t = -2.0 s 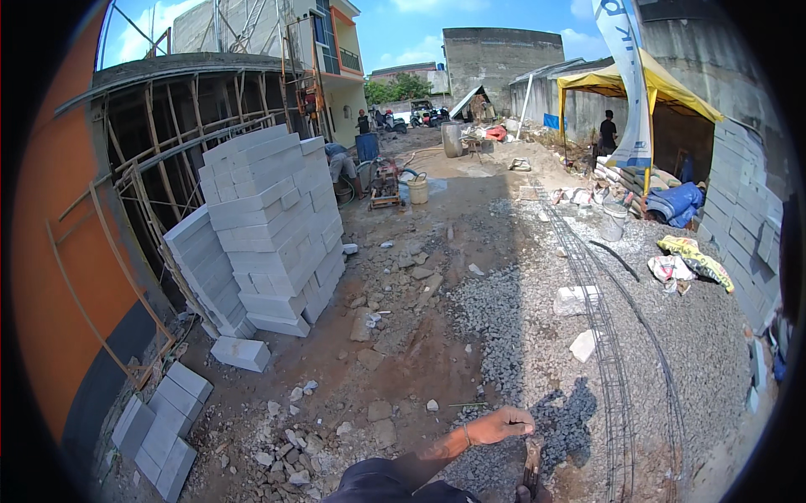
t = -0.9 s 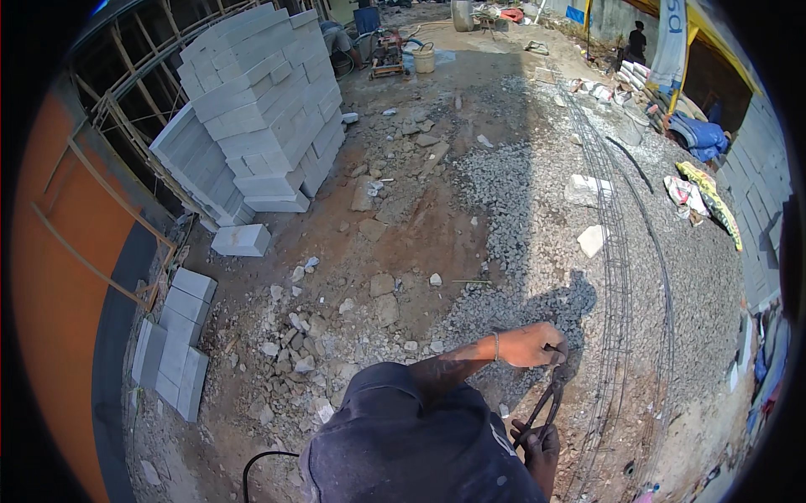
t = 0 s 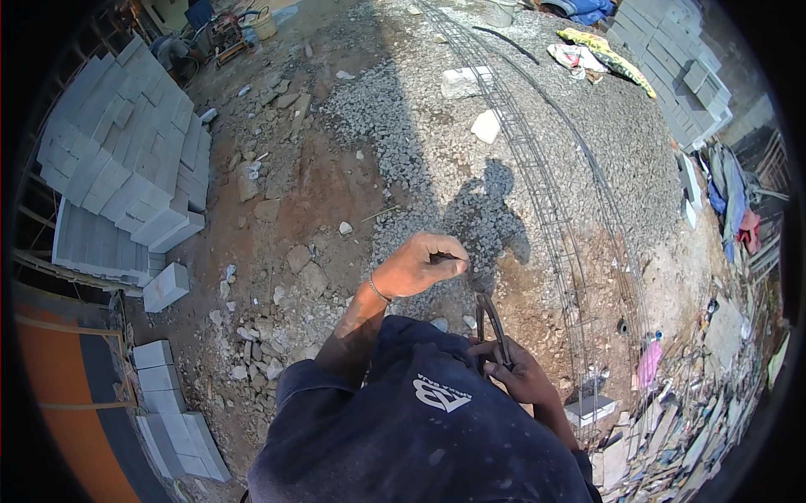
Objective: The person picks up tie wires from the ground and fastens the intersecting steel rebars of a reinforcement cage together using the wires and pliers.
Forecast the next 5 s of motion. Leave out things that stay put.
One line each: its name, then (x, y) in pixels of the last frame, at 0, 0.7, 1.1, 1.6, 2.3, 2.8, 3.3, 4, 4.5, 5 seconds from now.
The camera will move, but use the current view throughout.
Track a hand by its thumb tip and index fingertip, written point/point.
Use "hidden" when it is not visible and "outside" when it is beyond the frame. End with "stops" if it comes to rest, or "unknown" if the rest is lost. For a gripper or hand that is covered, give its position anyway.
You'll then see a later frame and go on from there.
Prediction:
long-handled steel pincer pliers: (491, 322) (522, 305) (516, 293) (505, 309) (498, 277) (480, 269) (499, 252) (479, 286) (482, 273) (497, 284)
bundle of thin tie wires: hidden hidden hidden (483, 253) (430, 216) (405, 188) (395, 191) (380, 206) (397, 171) (392, 191)
left hand: (465, 266)/(464, 265) (503, 256)/(502, 253) (493, 254)/(493, 253) (495, 267)/(493, 266) (501, 260)/(498, 265) (498, 228)/(493, 257) (532, 255)/(514, 282) (519, 338)/(495, 337) (516, 322)/(487, 334) (525, 350)/(508, 345)
right hand: (487, 367)/(478, 351) (509, 339)/(509, 336) (509, 325)/(513, 326) (485, 346)/(500, 353) (470, 305)/(475, 313) (471, 319)/(467, 332) (467, 325)/(471, 301) (471, 383)/(468, 294) (479, 385)/(473, 301) (468, 383)/(486, 290)

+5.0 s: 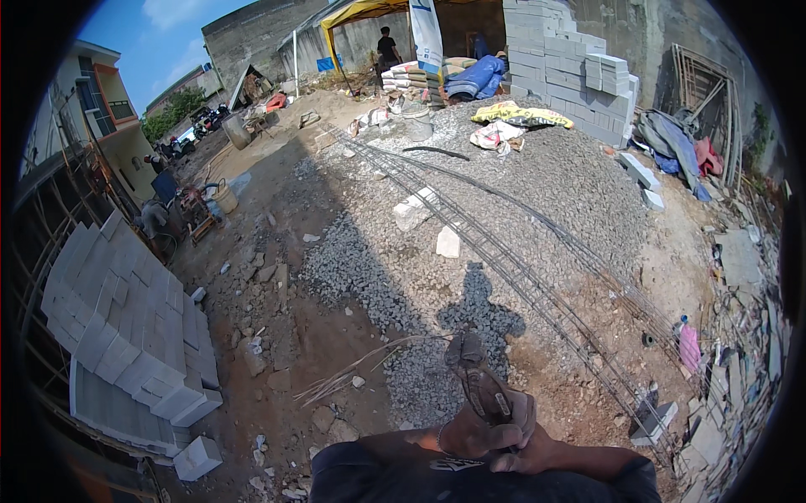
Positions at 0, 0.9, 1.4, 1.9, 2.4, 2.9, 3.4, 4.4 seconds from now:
long-handled steel pincer pliers: (484, 391) (500, 377) (476, 368) (455, 362) (441, 283) (389, 312) (378, 316) (385, 349)
bundle of thin tie wires: (375, 355) (409, 341) (401, 334) (360, 352) (353, 382) (339, 392) (313, 397) (359, 412)
left hand: (517, 431)/(509, 432) (515, 369)/(515, 393) (430, 349)/(432, 323) (383, 358)/(384, 347) (372, 389)/(374, 381) (381, 377)/(380, 370) (376, 379)/(367, 369) (392, 401)/(385, 397)
right hand: (493, 472)/(484, 396) (492, 414)/(499, 400) (496, 402)/(500, 387) (469, 403)/(463, 383) (429, 371)/(449, 359) (402, 372)/(418, 353) (386, 364)/(399, 345) (407, 391)/(411, 374)

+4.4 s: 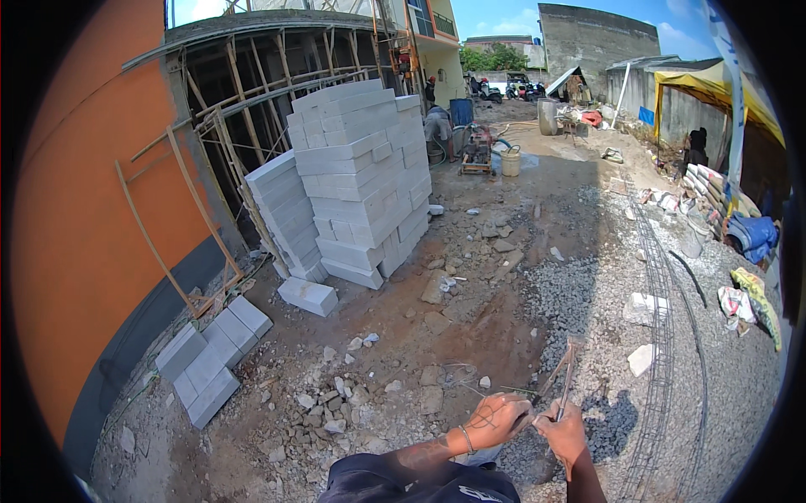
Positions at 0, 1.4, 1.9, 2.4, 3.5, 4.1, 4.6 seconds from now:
long-handled steel pincer pliers: (562, 381) (543, 375) (555, 377) (540, 406) (556, 435) (545, 456) (550, 460)
bundle of thin tie wires: (497, 400) (499, 400) (506, 403) (507, 422) (509, 420) (525, 417) (527, 418)
left hand: (528, 417)/(526, 410) (511, 408)/(507, 417) (515, 411)/(513, 410) (515, 424)/(508, 435) (497, 431)/(497, 434) (525, 410)/(530, 420) (531, 416)/(532, 420)
right hand: (538, 421)/(555, 414) (521, 415)/(534, 406) (530, 414)/(544, 408) (529, 432)/(540, 424) (537, 467)/(548, 447) (521, 478)/(541, 467) (530, 480)/(545, 466)

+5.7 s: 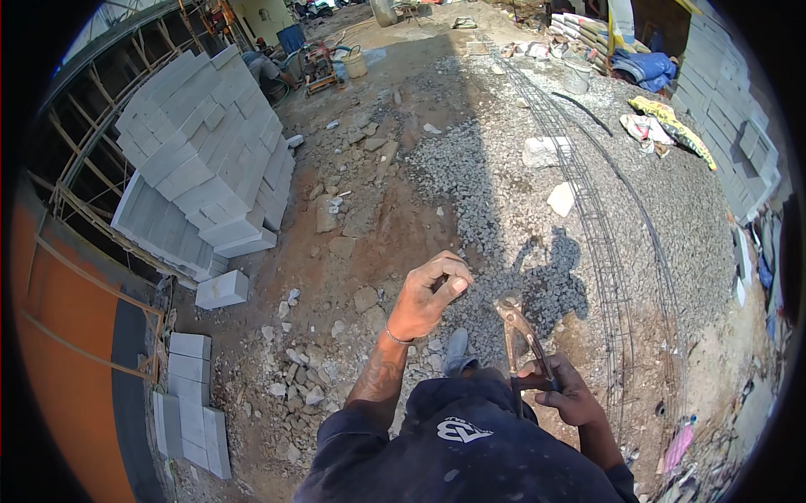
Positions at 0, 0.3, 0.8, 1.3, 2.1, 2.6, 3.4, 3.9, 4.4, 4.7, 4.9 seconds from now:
long-handled steel pincer pliers: (524, 350) (526, 361) (529, 356) (529, 355) (510, 352) (530, 340) (485, 331) (491, 334) (496, 334) (493, 327) (493, 328)
bundle of thin tie wires: (463, 274) (484, 279) (490, 297) (481, 298) (491, 299) (487, 276) (434, 304) (456, 280) (453, 291) (442, 308) (441, 307)
left hand: (471, 281)/(470, 281) (486, 281)/(488, 279) (493, 296)/(489, 294) (486, 299)/(483, 295) (498, 299)/(495, 297) (531, 299)/(532, 278) (492, 306)/(488, 333) (504, 308)/(497, 340) (505, 306)/(501, 337) (506, 309)/(502, 332) (512, 312)/(499, 335)
right hand: (538, 395)/(538, 369) (556, 411)/(552, 385) (560, 407)/(556, 375) (557, 408)/(548, 379) (507, 400)/(511, 415) (504, 381)/(513, 395) (493, 369)/(492, 354) (473, 379)/(479, 384) (502, 366)/(489, 364) (483, 354)/(473, 347) (482, 367)/(475, 355)

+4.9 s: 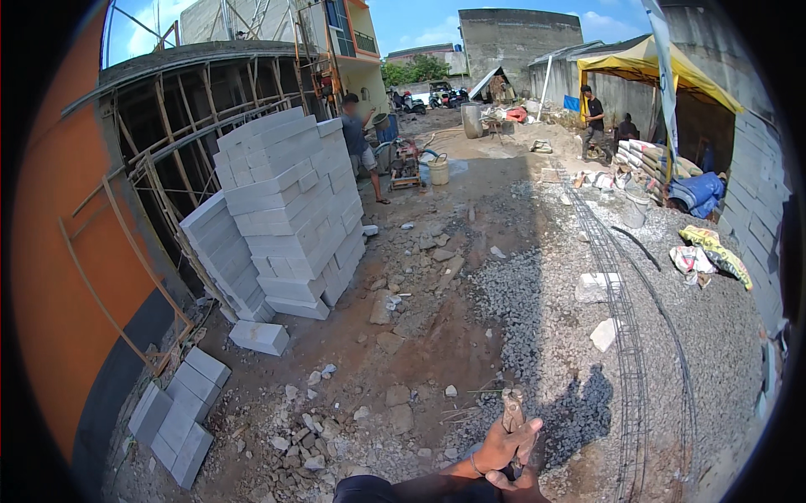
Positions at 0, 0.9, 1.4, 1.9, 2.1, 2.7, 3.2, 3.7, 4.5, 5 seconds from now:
long-handled steel pincer pliers: (515, 434) (540, 434) (531, 435) (536, 439) (519, 438) (503, 438) (497, 433) (498, 422) (507, 418) (517, 410)
bundle of thin tie wires: (474, 409) (498, 401) (486, 403) (492, 394) (480, 392) (436, 395) (456, 397) (458, 406) (463, 390) (474, 380)
left hand: (536, 421)/(520, 439) (564, 433)/(546, 454) (552, 426)/(536, 446) (506, 406)/(501, 395) (509, 403)/(514, 391) (495, 399)/(494, 396) (473, 397)/(472, 398) (472, 384)/(468, 395) (476, 373)/(471, 382) (487, 369)/(483, 372)
right hand: (496, 467)/(491, 458) (499, 493)/(507, 480) (494, 481)/(496, 478) (510, 481)/(522, 491) (496, 482)/(515, 490) (487, 480)/(506, 487) (494, 463)/(517, 468) (493, 455)/(514, 462) (524, 442)/(540, 443) (525, 429)/(537, 431)

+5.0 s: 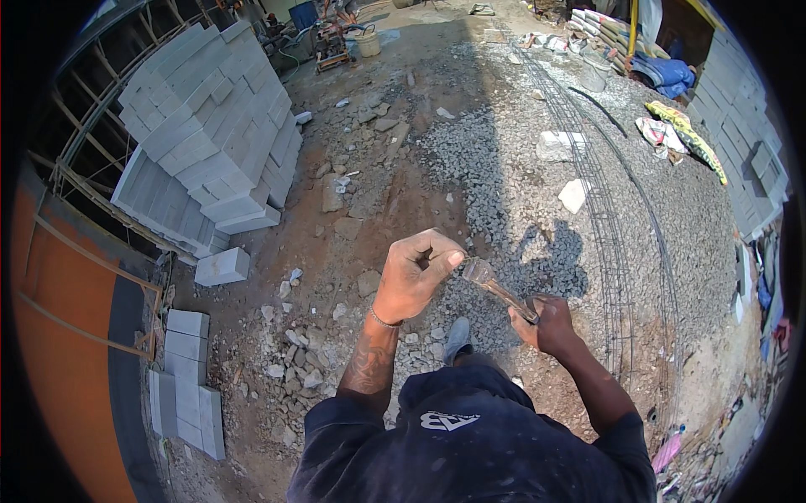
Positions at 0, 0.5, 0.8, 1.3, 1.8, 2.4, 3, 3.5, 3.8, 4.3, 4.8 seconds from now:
long-handled steel pincer pliers: (501, 293) (499, 310) (504, 281) (510, 299) (528, 309) (558, 223) (569, 225) (551, 230) (524, 275) (570, 314) (610, 409)
bundle of thin tie wires: (447, 272) (442, 303) (406, 264) (447, 271) (449, 277) (470, 294) (478, 271) (484, 284) (437, 278) (478, 299) (579, 386)
left hand: (461, 256)/(456, 259) (457, 267)/(458, 278) (462, 253)/(451, 253) (473, 268)/(470, 269) (460, 263)/(461, 265) (479, 280)/(479, 281) (484, 275)/(476, 283) (490, 287)/(485, 296) (504, 320)/(502, 316) (524, 325)/(522, 323) (572, 393)/(567, 391)
right hand: (514, 315)/(527, 316) (515, 327)/(528, 321) (529, 315)/(544, 312) (519, 329)/(526, 309) (516, 345)/(515, 320) (503, 301)/(513, 296) (518, 284)/(526, 268) (520, 292)/(527, 288) (514, 329)/(525, 321) (532, 328)/(536, 334) (574, 410)/(576, 418)

